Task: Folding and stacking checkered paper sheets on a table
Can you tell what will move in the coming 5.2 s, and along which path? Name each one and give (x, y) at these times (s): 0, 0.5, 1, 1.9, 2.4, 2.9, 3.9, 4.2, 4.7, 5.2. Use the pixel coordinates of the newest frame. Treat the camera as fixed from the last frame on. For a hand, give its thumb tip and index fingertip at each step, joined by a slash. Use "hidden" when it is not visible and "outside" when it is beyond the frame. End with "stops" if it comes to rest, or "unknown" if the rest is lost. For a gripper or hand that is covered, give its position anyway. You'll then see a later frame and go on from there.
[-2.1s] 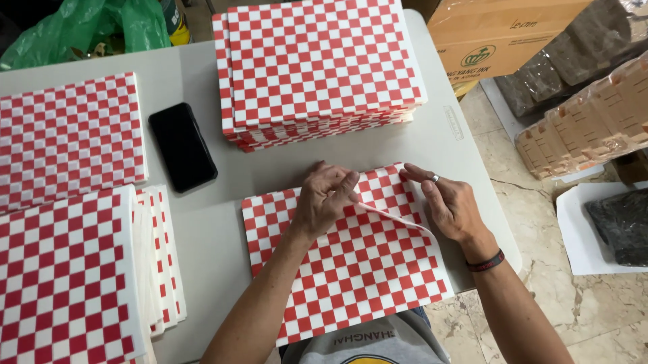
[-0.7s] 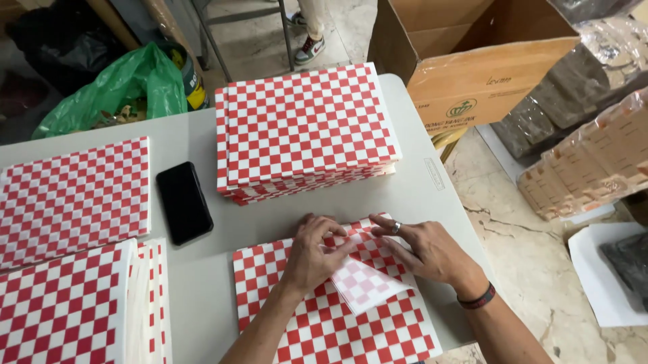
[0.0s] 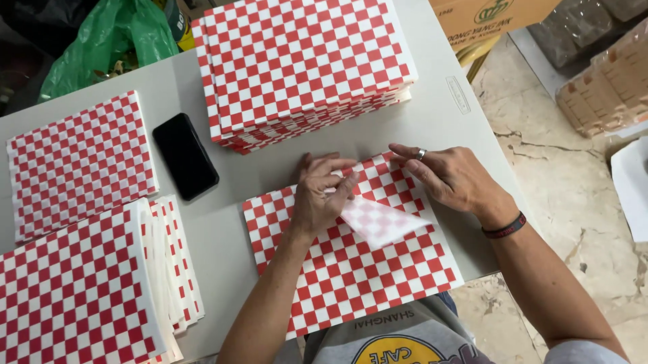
left hand: (360, 177)/(351, 198) (360, 181)/(352, 172) (366, 185)/(351, 199) (367, 183)/(353, 193) (366, 181)/(354, 199) (357, 174)/(348, 180) (359, 174)/(352, 198) (367, 184)/(354, 199) (357, 173)/(352, 198) (365, 180)/(353, 190)
right hand: (409, 161)/(391, 147) (422, 163)/(400, 142) (408, 174)/(385, 155) (413, 170)/(390, 156) (419, 163)/(396, 147) (428, 158)/(402, 138) (422, 159)/(398, 142) (414, 167)/(393, 160) (423, 160)/(398, 144) (421, 165)/(395, 146)

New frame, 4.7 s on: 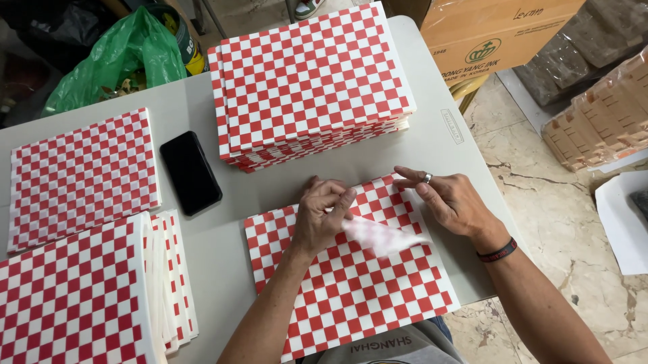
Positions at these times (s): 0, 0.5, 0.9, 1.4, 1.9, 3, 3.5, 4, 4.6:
left hand: (356, 194)/(350, 218) (364, 201)/(352, 210) (366, 208)/(353, 186) (362, 206)/(354, 204) (356, 204)/(362, 194) (356, 197)/(357, 202) (364, 210)/(349, 216) (359, 196)/(352, 218) (365, 206)/(355, 197)
right hand: (419, 184)/(396, 168) (417, 188)/(393, 170) (423, 181)/(401, 163) (418, 185)/(396, 178) (406, 197)/(406, 201) (422, 197)/(397, 193) (406, 206)/(379, 185) (414, 198)/(395, 170) (422, 194)/(399, 167)

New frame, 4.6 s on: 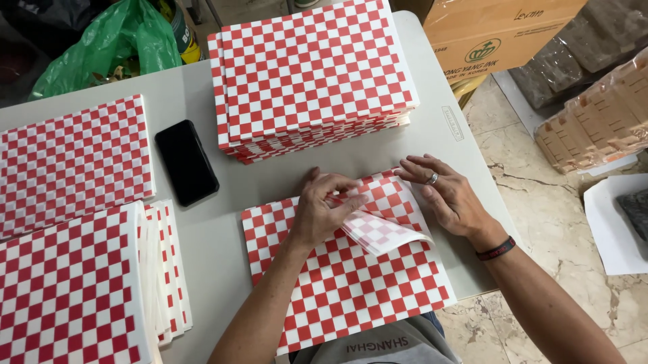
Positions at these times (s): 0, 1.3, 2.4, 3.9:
left hand: (366, 199)/(356, 190) (364, 197)/(349, 201) (367, 201)/(352, 194) (327, 178)/(355, 206)
right hand: (424, 188)/(402, 161) (420, 194)/(396, 163) (429, 186)/(408, 153) (463, 169)/(420, 196)

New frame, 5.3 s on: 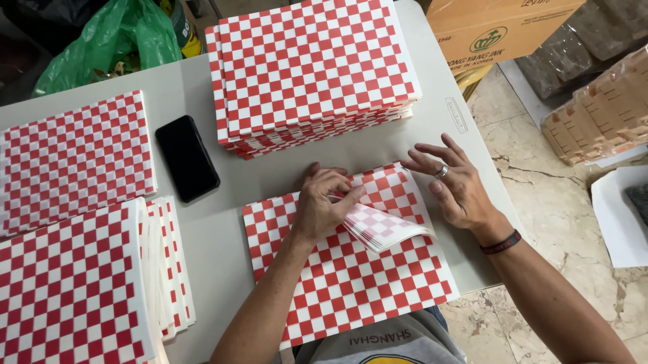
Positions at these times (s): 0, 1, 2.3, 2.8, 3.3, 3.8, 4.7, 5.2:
left hand: (365, 190)/(351, 197) (368, 196)/(352, 180) (356, 202)/(355, 212) (370, 207)/(366, 185) (368, 202)/(368, 199) (365, 194)/(354, 201) (369, 203)/(352, 202) (366, 203)/(358, 179)
right hand: (432, 187)/(410, 152) (432, 183)/(411, 150) (401, 183)/(408, 197) (398, 193)/(420, 203) (416, 181)/(408, 192) (405, 200)/(412, 209) (416, 199)/(394, 168) (438, 186)/(415, 149)

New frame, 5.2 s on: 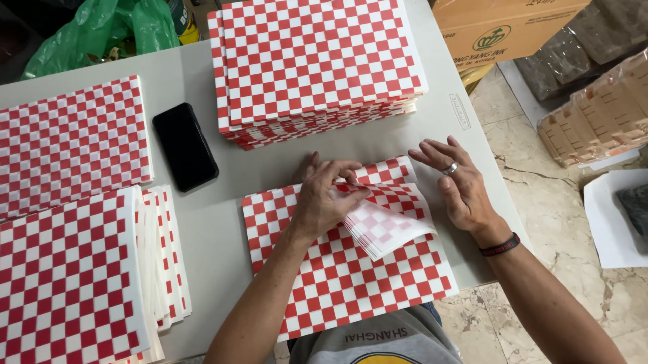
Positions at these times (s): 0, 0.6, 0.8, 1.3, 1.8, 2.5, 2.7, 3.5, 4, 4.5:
left hand: (367, 197)/(360, 172) (366, 194)/(362, 187) (359, 196)/(358, 196) (366, 193)/(349, 197) (359, 175)/(351, 199) (369, 193)/(360, 169) (366, 193)/(357, 169) (357, 179)/(346, 200) (367, 193)/(356, 186) (367, 193)/(359, 180)
right hand: (442, 181)/(420, 143) (439, 180)/(420, 144) (438, 181)/(417, 147) (417, 188)/(400, 156) (433, 177)/(412, 146) (435, 186)/(415, 147) (443, 183)/(425, 142) (425, 183)/(409, 148) (418, 191)/(400, 156) (427, 197)/(416, 147)

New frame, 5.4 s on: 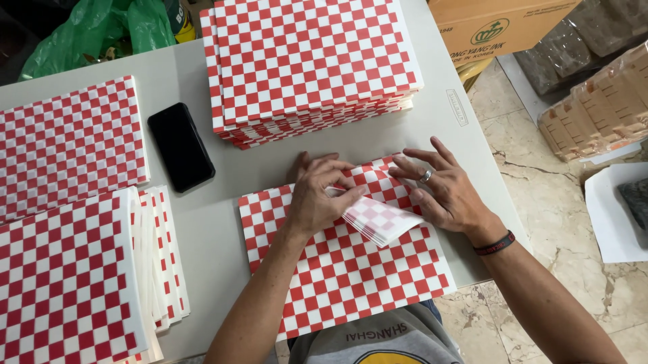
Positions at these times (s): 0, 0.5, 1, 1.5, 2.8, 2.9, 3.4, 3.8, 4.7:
left hand: (362, 191)/(352, 190) (359, 189)/(353, 184) (346, 180)/(343, 192) (362, 192)/(352, 166) (360, 189)/(354, 186) (359, 190)/(353, 186) (352, 182)/(343, 196) (359, 189)/(345, 192) (360, 189)/(350, 186)
right hand: (416, 191)/(394, 155) (434, 186)/(416, 141) (429, 181)/(409, 144) (412, 189)/(394, 154) (423, 181)/(404, 142) (424, 182)/(403, 142) (418, 184)/(400, 147) (413, 192)/(391, 155) (417, 196)/(395, 153)

